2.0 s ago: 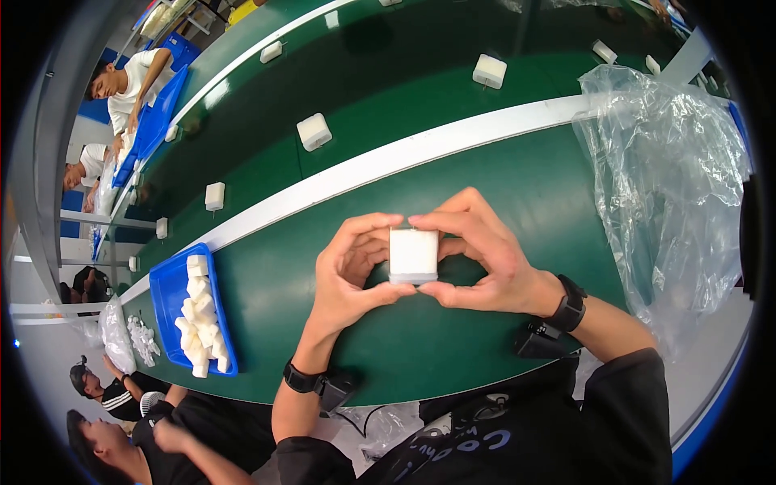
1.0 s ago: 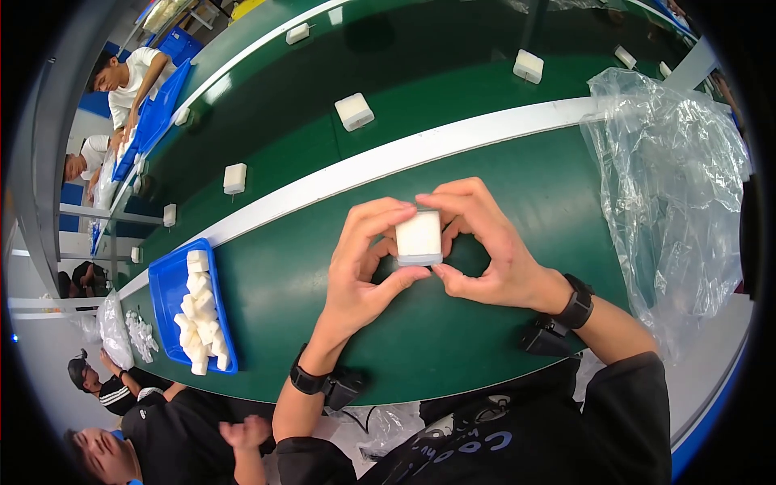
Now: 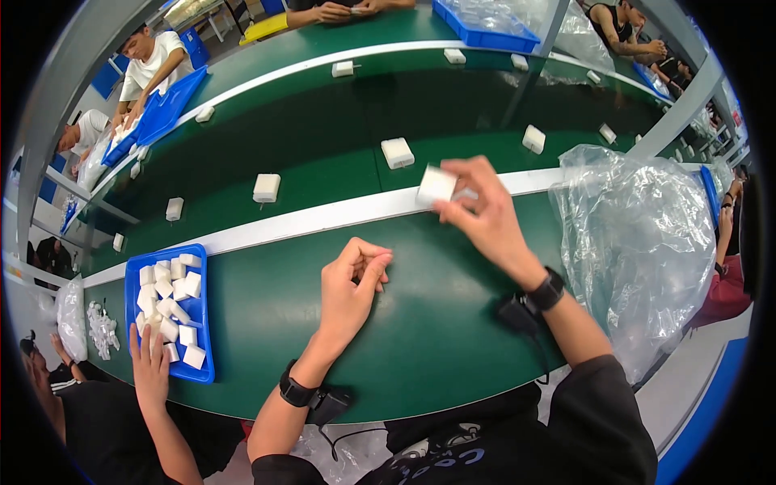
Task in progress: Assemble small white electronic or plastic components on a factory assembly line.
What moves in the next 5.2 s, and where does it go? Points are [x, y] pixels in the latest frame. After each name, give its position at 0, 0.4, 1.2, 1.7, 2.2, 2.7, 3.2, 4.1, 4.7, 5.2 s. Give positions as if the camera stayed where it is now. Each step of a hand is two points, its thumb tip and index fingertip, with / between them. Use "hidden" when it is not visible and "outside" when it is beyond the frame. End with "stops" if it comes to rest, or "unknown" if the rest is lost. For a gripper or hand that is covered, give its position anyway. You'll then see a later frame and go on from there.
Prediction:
white charger plug: [436, 187] [473, 133] stops
white charger plug: [396, 153] [412, 148] [402, 255] [380, 248] [359, 248] [371, 259] [382, 257] [355, 270] [355, 277] [372, 266]
clear plastic sleeve: hidden hidden hidden hidden hidden hidden [415, 243] [375, 254] [375, 264] [388, 264]
left hand: [385, 255]/[384, 249] [390, 250]/[378, 272] [397, 268]/[397, 253] [366, 252]/[365, 237] [348, 255]/[345, 234] [370, 259]/[376, 248] [381, 257]/[382, 238] [346, 266]/[346, 257] [353, 273]/[353, 260] [369, 278]/[365, 270]
right hand: [437, 205]/[444, 170] [415, 166]/[413, 135] [463, 292]/[467, 265] [614, 325]/[631, 304] [610, 312]/[618, 290] [546, 285]/[542, 244] [423, 243]/[416, 225] [383, 268]/[374, 245] [381, 280]/[370, 258] [388, 273]/[382, 251]

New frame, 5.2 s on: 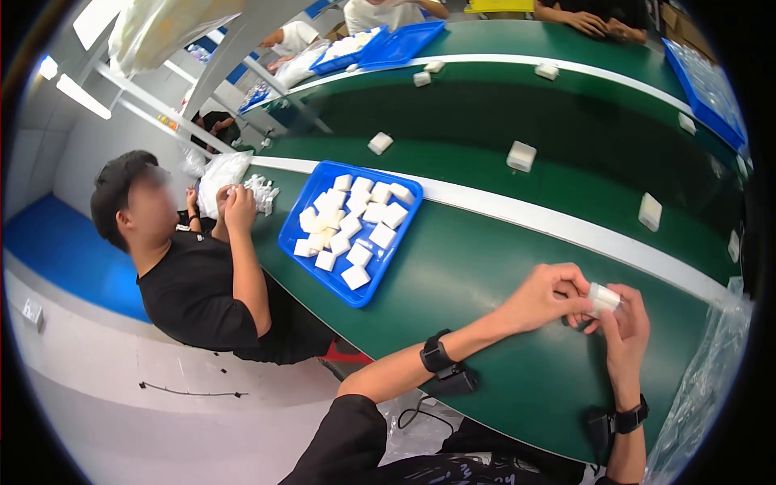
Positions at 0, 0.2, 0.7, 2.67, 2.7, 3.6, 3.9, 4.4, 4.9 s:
left hand: [586, 306]/[585, 296] [591, 307]/[598, 283] [574, 301]/[581, 287] [594, 300]/[591, 294] [594, 300]/[591, 294] [581, 307]/[578, 301] [579, 329]/[596, 298] [581, 328]/[587, 293] [585, 326]/[601, 282]
right hand: [603, 311]/[608, 287] [608, 307]/[615, 285] [589, 308]/[592, 293] [607, 308]/[605, 294] [607, 308]/[604, 296] [598, 312]/[600, 298] [599, 310]/[614, 281] [583, 331]/[602, 289] [596, 318]/[612, 280]

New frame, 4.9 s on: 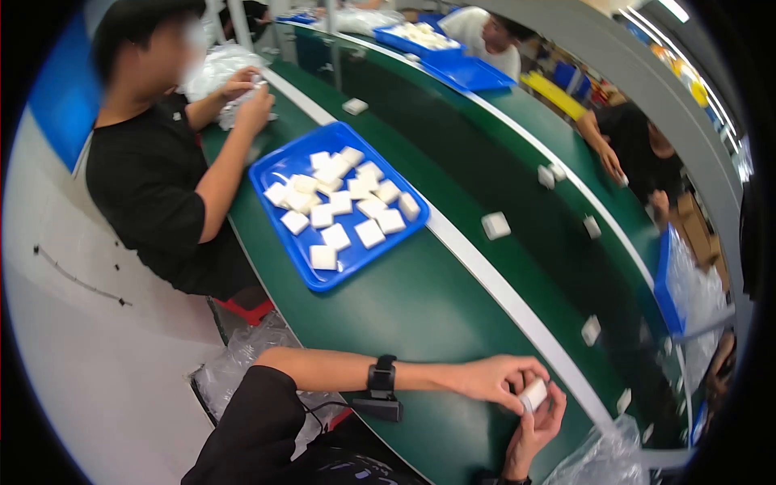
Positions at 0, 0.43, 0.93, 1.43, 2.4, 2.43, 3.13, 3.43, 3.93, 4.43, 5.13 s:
white charger plug: [532, 395] [528, 382] [531, 388] [534, 387] [523, 378] [522, 380] [575, 338] [622, 362] stops
clear plastic sleeve: [535, 393] [509, 382] [509, 390] [509, 388] [511, 381] [510, 383] [567, 339] [586, 328] stops
white charger plug: [496, 226] [496, 226] [496, 226] [496, 226] [496, 226] [496, 226] [496, 226] [496, 226] [496, 226] [541, 276] [549, 314]
left hand: [516, 408]/[542, 378] [503, 406]/[543, 363] [501, 405]/[501, 383] [496, 400]/[512, 377] [504, 399]/[536, 361] [503, 400]/[531, 365] [498, 373]/[523, 336] [504, 371]/[488, 368] [547, 327]/[574, 315] [552, 288]/[563, 266] [549, 332]/[568, 314]
right hand: [525, 404]/[549, 379] [502, 404]/[542, 368] [500, 406]/[534, 378] [503, 408]/[538, 376] [508, 401]/[545, 365] [507, 402]/[542, 366] [540, 379]/[574, 358] [517, 385]/[519, 375] [557, 450]/[574, 443] outside/[573, 478] outside/[570, 484]

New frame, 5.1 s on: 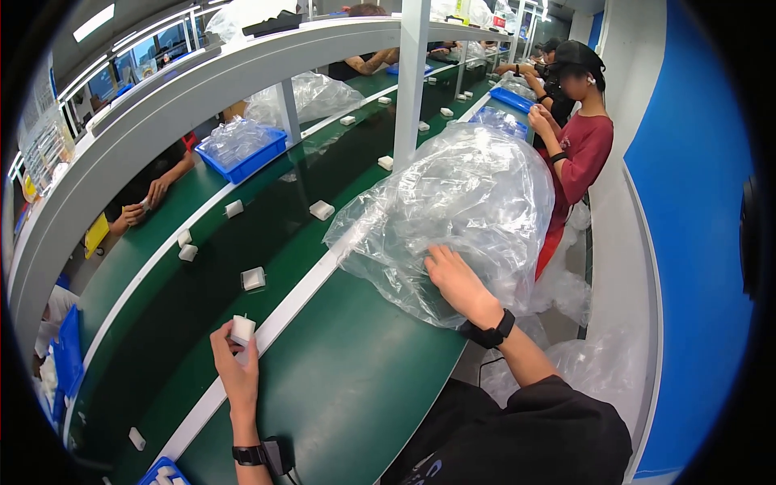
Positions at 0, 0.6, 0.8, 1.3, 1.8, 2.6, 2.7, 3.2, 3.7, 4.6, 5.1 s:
white charger plug: [241, 330] [242, 346] [242, 357] [261, 358] [275, 353] [291, 356] [286, 354] [296, 361] [295, 344] [302, 339] [320, 349]
clear plastic sleeve: hidden [284, 332] [267, 339] [291, 335] [290, 339] [295, 351] [291, 351] [294, 352] [291, 345] [285, 347] [296, 355]
left hand: [249, 342]/[231, 324] [257, 356]/[236, 328] [251, 358]/[236, 336] [257, 363]/[247, 348] [270, 367]/[262, 349] [284, 367]/[270, 353] [281, 366]/[269, 352] [277, 365]/[275, 361] [269, 363]/[267, 352] [267, 368]/[264, 359] [285, 378]/[276, 363]
right hand: [440, 275]/[431, 264] [301, 324]/[279, 320] [299, 329]/[277, 330] [289, 334]/[274, 340] [290, 347]/[276, 335] [298, 354]/[281, 343] [298, 356]/[280, 342] [300, 357]/[283, 341] [296, 347]/[280, 331] [300, 353]/[281, 333] [300, 365]/[278, 351]

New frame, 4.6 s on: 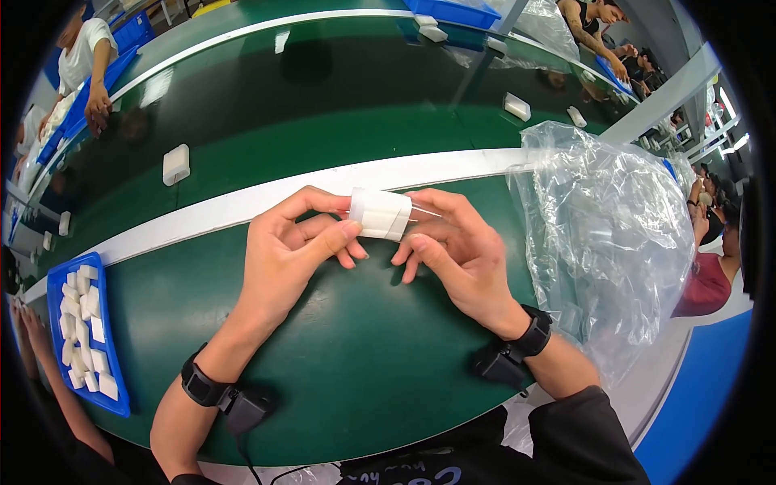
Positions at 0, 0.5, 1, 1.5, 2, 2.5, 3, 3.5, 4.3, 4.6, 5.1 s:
white charger plug: [380, 215] [402, 237] [388, 227] [367, 230] [369, 237] [362, 247] [366, 238] [379, 243] [383, 265] [377, 264] [365, 243]
clear plastic sleeve: [401, 217] [414, 239] [399, 229] [379, 232] [381, 238] [372, 247] [376, 238] [388, 243] [380, 258] [377, 259] [365, 239]
left hand: [351, 226]/[354, 210] [364, 258]/[370, 229] [371, 258]/[366, 196] [369, 269]/[367, 215] [357, 250]/[357, 228] [361, 262]/[360, 240] [357, 245]/[361, 211] [352, 250]/[359, 234] [355, 296]/[333, 222] [372, 295]/[350, 225] [358, 272]/[349, 194]
right hand: [416, 240]/[410, 195] [401, 257]/[390, 216] [394, 263]/[396, 201] [388, 261]/[391, 203] [390, 255]/[392, 222] [387, 261]/[385, 233] [392, 246]/[391, 207] [388, 255]/[386, 227] [359, 292]/[356, 215] [367, 292]/[367, 224] [372, 269]/[369, 205]

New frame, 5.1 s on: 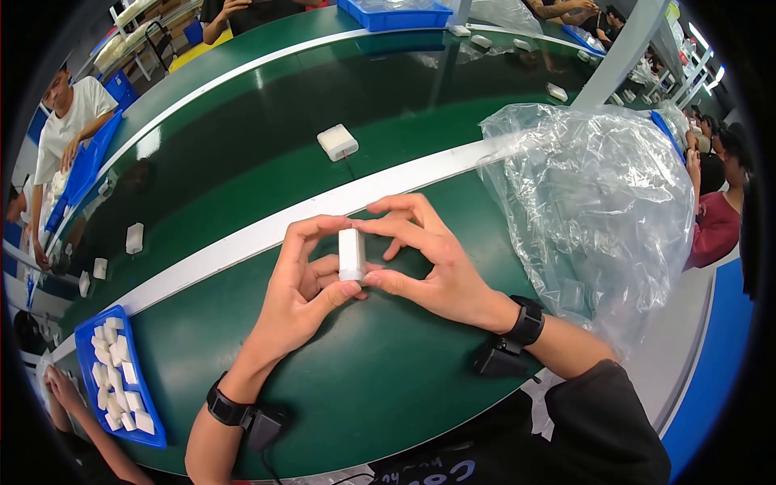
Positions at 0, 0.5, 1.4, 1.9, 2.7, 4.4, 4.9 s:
white charger plug: [352, 255] [353, 267] [353, 270] [258, 163] stops
clear plastic sleeve: [352, 251] [353, 263] [353, 266] [258, 162] stops
white charger plug: [135, 238] [135, 238] [135, 238] [135, 238] [195, 212] [211, 255] [224, 261]
left hand: [361, 285]/[340, 215] [368, 302]/[348, 261] [367, 298]/[336, 291] [242, 210]/[218, 185] [212, 213]/[200, 187] [300, 204]/[294, 185] [296, 197]/[290, 179]
right hand: [374, 280]/[360, 221] [373, 296]/[356, 222] [373, 299]/[357, 233] [374, 266]/[372, 217] [521, 221]/[531, 201] [343, 420]/[299, 389] [346, 421]/[302, 401]

